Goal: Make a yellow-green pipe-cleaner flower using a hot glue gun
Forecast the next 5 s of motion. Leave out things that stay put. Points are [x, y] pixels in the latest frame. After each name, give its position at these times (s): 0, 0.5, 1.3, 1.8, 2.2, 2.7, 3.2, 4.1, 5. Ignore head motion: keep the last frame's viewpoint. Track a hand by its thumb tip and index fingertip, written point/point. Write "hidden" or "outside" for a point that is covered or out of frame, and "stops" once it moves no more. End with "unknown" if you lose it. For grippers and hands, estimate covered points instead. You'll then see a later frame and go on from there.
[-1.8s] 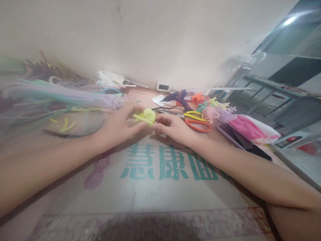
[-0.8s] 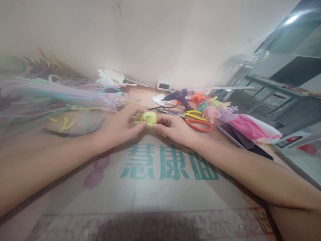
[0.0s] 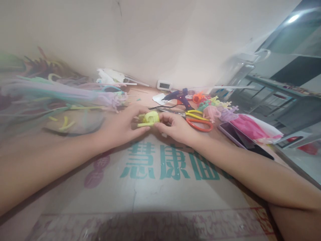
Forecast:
yellow-green pipe-cleaner flower: [150, 119] [151, 118] [149, 115] [149, 114] [150, 116] [148, 117] [148, 120] [154, 126] [150, 126]
left hand: [150, 127]/[151, 117] [151, 129]/[150, 113] [147, 120]/[146, 108] [146, 118]/[146, 107] [148, 120]/[148, 110] [148, 126]/[149, 109] [148, 127]/[153, 116] [149, 131]/[158, 128] [150, 120]/[149, 127]
right hand: [153, 125]/[157, 127] [152, 123]/[156, 125] [157, 121]/[156, 126] [157, 118]/[154, 123] [154, 122]/[155, 126] [155, 120]/[156, 125] [160, 115]/[159, 115] [179, 106]/[182, 97] [168, 108]/[168, 113]

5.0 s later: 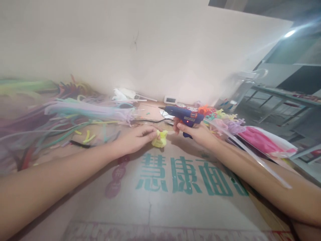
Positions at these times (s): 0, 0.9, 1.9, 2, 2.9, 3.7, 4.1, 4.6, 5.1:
dark blue hot glue gun: [185, 116] [184, 126] stops
right hand: [176, 122]/[176, 126] [189, 123]/[182, 137] stops

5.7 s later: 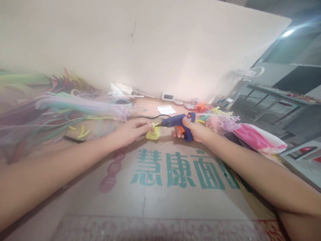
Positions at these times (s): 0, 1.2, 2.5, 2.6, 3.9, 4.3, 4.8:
yellow-green pipe-cleaner flower: [153, 133] [155, 134] [155, 131] [152, 126] [157, 130] stops
dark blue hot glue gun: [179, 121] [186, 104] [184, 106] stops
left hand: [154, 126]/[153, 133] [151, 138]/[157, 125] [159, 141]/[155, 127] [158, 135]/[153, 122] [155, 127]/[156, 123] stops
right hand: [185, 118]/[180, 133] [188, 112]/[189, 106] [185, 107]/[188, 117] [174, 114]/[175, 120] [160, 131]/[162, 133] [158, 134]/[162, 135] [160, 132]/[165, 134]

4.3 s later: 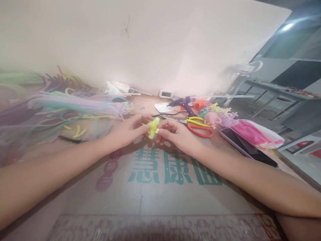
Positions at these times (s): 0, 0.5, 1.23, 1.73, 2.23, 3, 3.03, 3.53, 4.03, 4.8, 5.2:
right hand: [155, 131]/[159, 133] [156, 129]/[162, 132] [156, 131]/[160, 131] [158, 129]/[163, 132] [157, 130]/[164, 132] [156, 132]/[160, 134] [156, 132]/[160, 134] [155, 134]/[160, 135] [156, 135]/[160, 135] [155, 133]/[158, 135] [160, 124]/[163, 128]

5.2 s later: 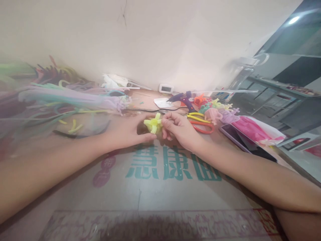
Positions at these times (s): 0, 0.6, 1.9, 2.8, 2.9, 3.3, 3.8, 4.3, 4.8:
left hand: [155, 136]/[156, 116] [151, 123]/[151, 114] [151, 126]/[150, 111] [151, 120]/[153, 119] [150, 120]/[153, 119] [152, 121]/[154, 120] [150, 121]/[153, 119] [150, 123]/[152, 122] [151, 122]/[153, 121]
right hand: [160, 119]/[163, 123] [158, 120]/[163, 123] [161, 117]/[161, 125] [157, 125]/[159, 129] [157, 125]/[160, 130] [156, 127]/[158, 130] [155, 126]/[158, 131] [156, 125]/[159, 131] [157, 124]/[160, 131]

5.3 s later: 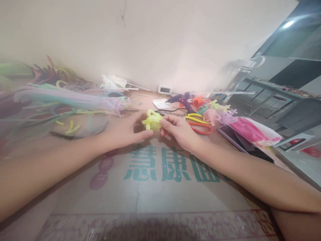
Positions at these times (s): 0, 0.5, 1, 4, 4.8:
left hand: [152, 132]/[153, 116] [151, 131]/[152, 118] [151, 127]/[150, 114] [148, 117]/[149, 114] [151, 130]/[151, 116]
right hand: [158, 119]/[161, 126] [157, 120]/[160, 127] [153, 126]/[157, 129] [154, 125]/[154, 131] [154, 126]/[156, 132]

